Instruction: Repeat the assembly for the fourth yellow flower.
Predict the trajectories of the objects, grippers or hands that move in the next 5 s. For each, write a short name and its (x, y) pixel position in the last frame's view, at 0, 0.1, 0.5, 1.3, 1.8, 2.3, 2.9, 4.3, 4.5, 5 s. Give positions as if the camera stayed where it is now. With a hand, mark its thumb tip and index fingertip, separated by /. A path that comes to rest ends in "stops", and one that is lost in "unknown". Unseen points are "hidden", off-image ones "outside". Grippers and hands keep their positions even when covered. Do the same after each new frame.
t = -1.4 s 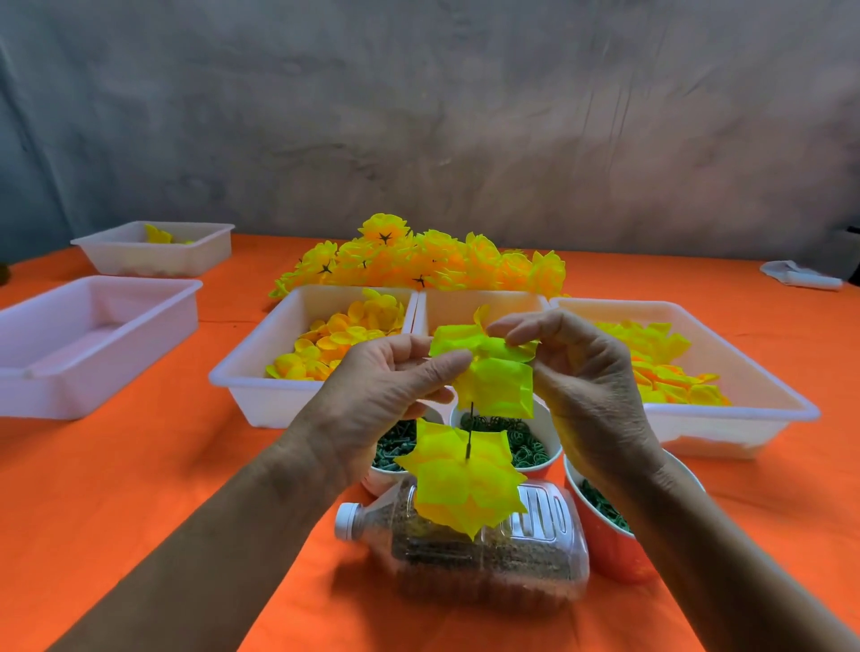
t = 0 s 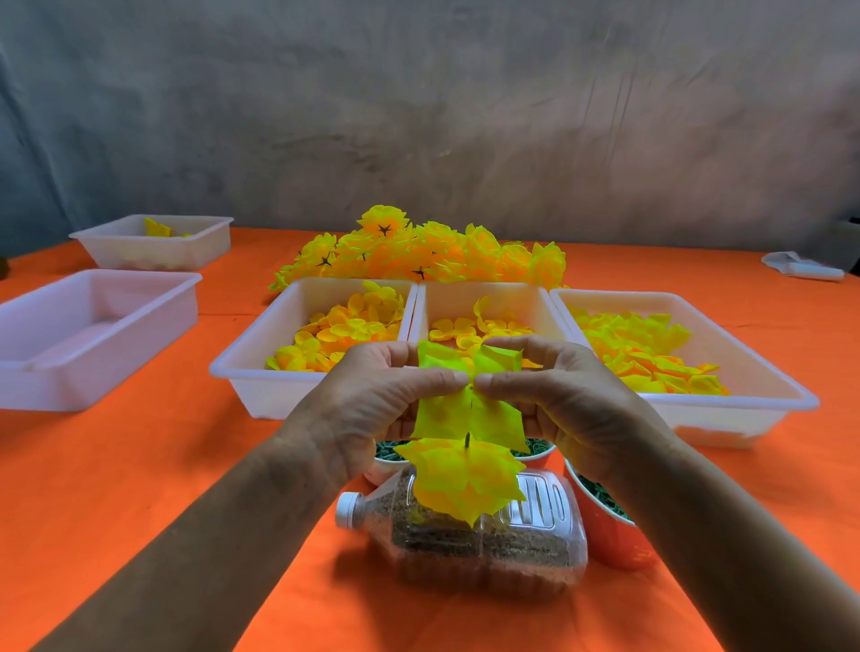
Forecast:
yellow-green petal layer: (469, 393) (469, 394) (468, 398) (470, 401) (468, 401) (464, 402) (471, 396) (470, 418) (470, 426) (469, 438)
left hand: (478, 387)/(463, 365) (474, 394)/(464, 368) (468, 400)/(465, 369) (474, 392)/(477, 381) (459, 391)/(468, 403) (466, 392)/(468, 387) (470, 387)/(469, 382) (461, 401)/(451, 373) (456, 414)/(450, 382) (471, 432)/(464, 388)
right hand: (468, 391)/(469, 346) (468, 392)/(467, 350) (465, 394)/(465, 351) (467, 400)/(459, 369) (464, 396)/(468, 383) (464, 394)/(457, 368) (464, 392)/(456, 364) (470, 406)/(458, 369) (478, 401)/(469, 367) (474, 423)/(460, 380)

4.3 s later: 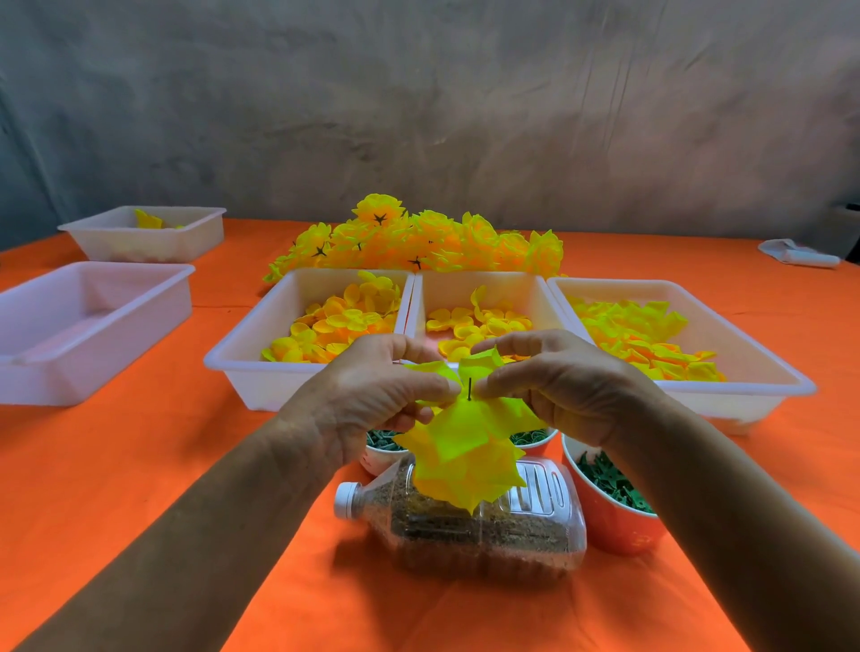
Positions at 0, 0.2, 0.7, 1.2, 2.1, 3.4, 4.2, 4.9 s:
yellow-green petal layer: (469, 407) (469, 416) (467, 427) (466, 433) (465, 447) hidden hidden hidden
left hand: (459, 390)/(448, 362) (455, 403)/(448, 372) (469, 422)/(462, 378) (456, 430)/(461, 392) (460, 439)/(452, 406) (482, 440)/(461, 439) stops
right hand: (469, 395)/(456, 358) (476, 390)/(468, 356) (473, 412)/(459, 369) (467, 426)/(452, 379) (468, 440)/(456, 396) (494, 423)/(491, 416) (613, 474)/(619, 486) (599, 458)/(607, 467)

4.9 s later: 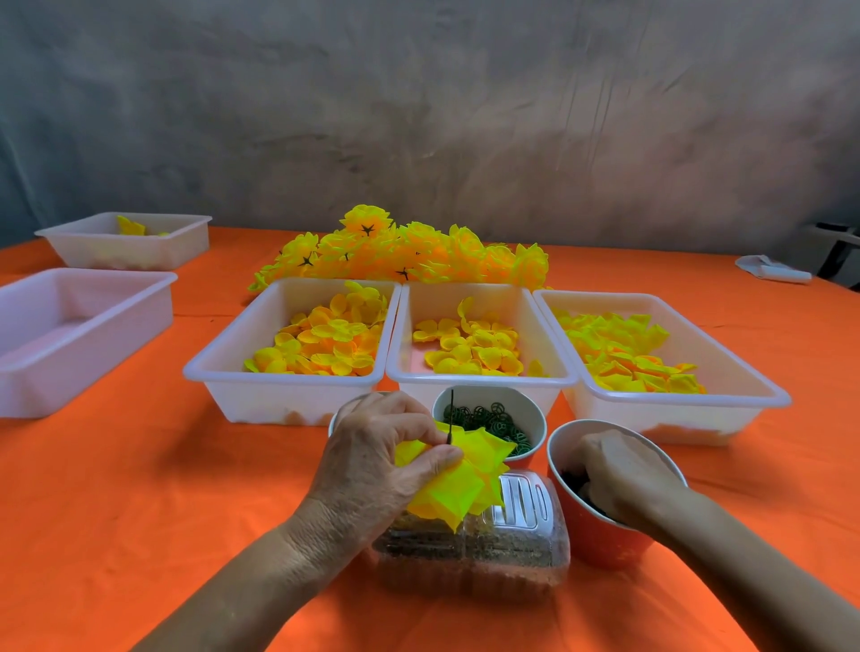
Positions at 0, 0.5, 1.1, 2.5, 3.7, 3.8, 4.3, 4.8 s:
green plastic calyx: hidden hidden hidden (449, 366) (447, 397) stops
right hand: (583, 470)/(591, 479) (577, 478)/(587, 492) (592, 470)/(591, 478) (446, 367)/(442, 358) (469, 394)/(462, 399) stops

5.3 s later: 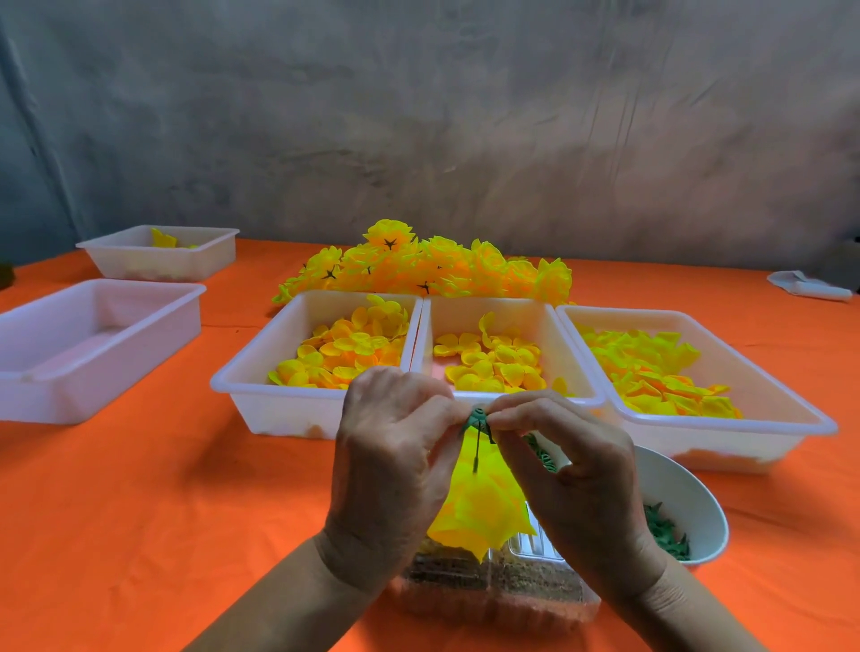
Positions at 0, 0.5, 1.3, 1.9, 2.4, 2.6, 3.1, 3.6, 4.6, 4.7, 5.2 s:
yellow fabric flower: (478, 504) (478, 504) (478, 504) (478, 504) (479, 500) (478, 499) (478, 499) (475, 505) (468, 500) (467, 499) (463, 491)
green plastic calyx: (478, 419) (480, 419) (481, 430) (477, 464) (478, 467) (477, 468) (472, 471) (472, 470) hidden hidden (481, 476)
left hand: (460, 402)/(455, 406) (450, 399)/(444, 416) (469, 413)/(459, 419) (465, 440)/(453, 457) (483, 454)/(474, 457) (479, 459)/(471, 459) (476, 468)/(459, 479) (479, 483)/(478, 460) (491, 438)/(481, 444) (487, 444)/(482, 449) (485, 441)/(481, 446)
right hand: (494, 418)/(488, 426) (478, 417)/(484, 416) (481, 435)/(471, 422) (466, 468)/(462, 460) (463, 458)/(468, 458) (459, 462)/(469, 465) (469, 481)/(471, 480) (461, 476)/(462, 475) (450, 466)/(461, 466) (455, 465)/(467, 473) (452, 458)/(464, 482)

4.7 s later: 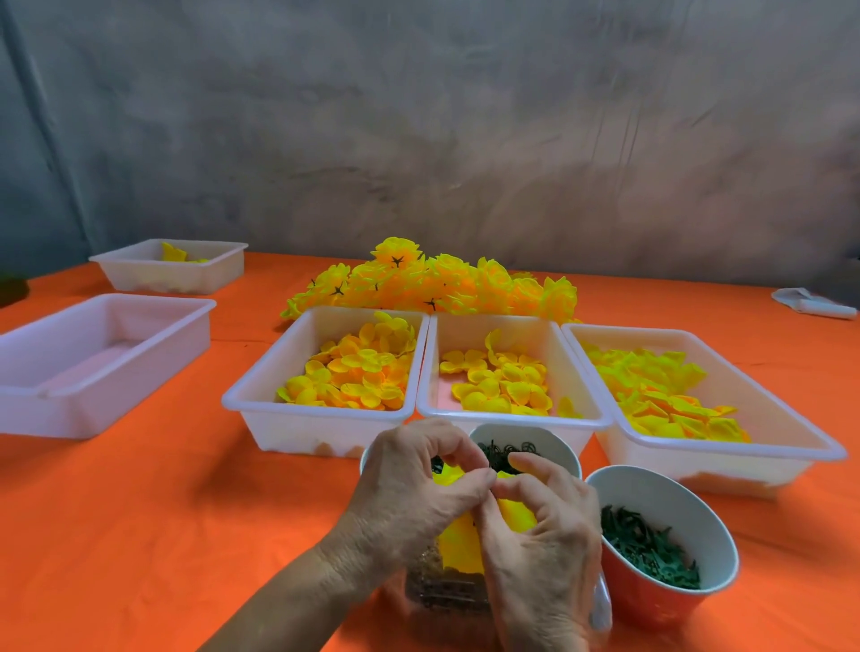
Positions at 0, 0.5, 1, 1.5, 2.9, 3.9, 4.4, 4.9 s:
yellow fabric flower: (477, 524) (474, 517) (486, 531) (485, 535) (478, 527) (476, 516) (494, 438) (513, 357)
green plastic calyx: hidden (491, 501) (482, 507) (479, 509) (484, 501) (484, 489) (491, 416) (532, 341)
left hand: (498, 470)/(492, 475) (495, 467)/(491, 473) (496, 472)/(497, 479) (496, 470)/(495, 479) (481, 495)/(493, 486) (435, 445)/(441, 455) (444, 407)/(454, 408) (450, 348)/(456, 339)
right hand: (465, 488)/(476, 497) (462, 482)/(473, 507) (473, 508)/(466, 499) (471, 504)/(476, 489) (477, 502)/(473, 488) (471, 484)/(473, 476) (482, 396)/(486, 404) (527, 330)/(532, 330)

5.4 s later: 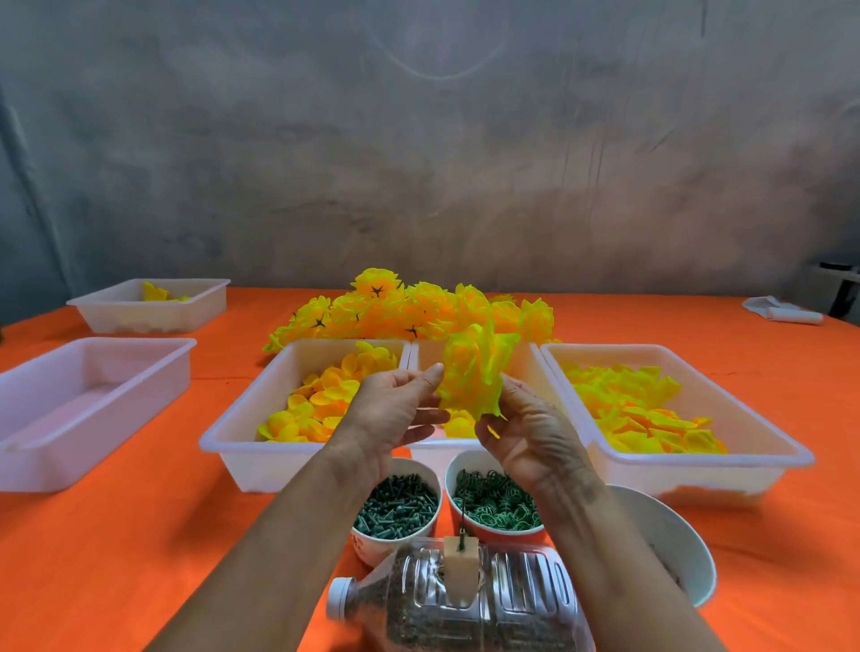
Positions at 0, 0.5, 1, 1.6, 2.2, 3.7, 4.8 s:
yellow fabric flower: (476, 368) (465, 400) (470, 395) (472, 393) (463, 414) stops
left hand: (443, 363)/(442, 384) (434, 386)/(431, 375) (410, 347)/(425, 372) (418, 364)/(421, 372) (431, 385)/(429, 389) (430, 389)/(428, 397) (439, 403)/(424, 390)
right hand: (483, 376)/(486, 372) (468, 420)/(462, 406) (462, 418)/(464, 422) (464, 418)/(464, 399) (455, 423)/(461, 439) (460, 410)/(457, 411) (447, 427)/(452, 407)

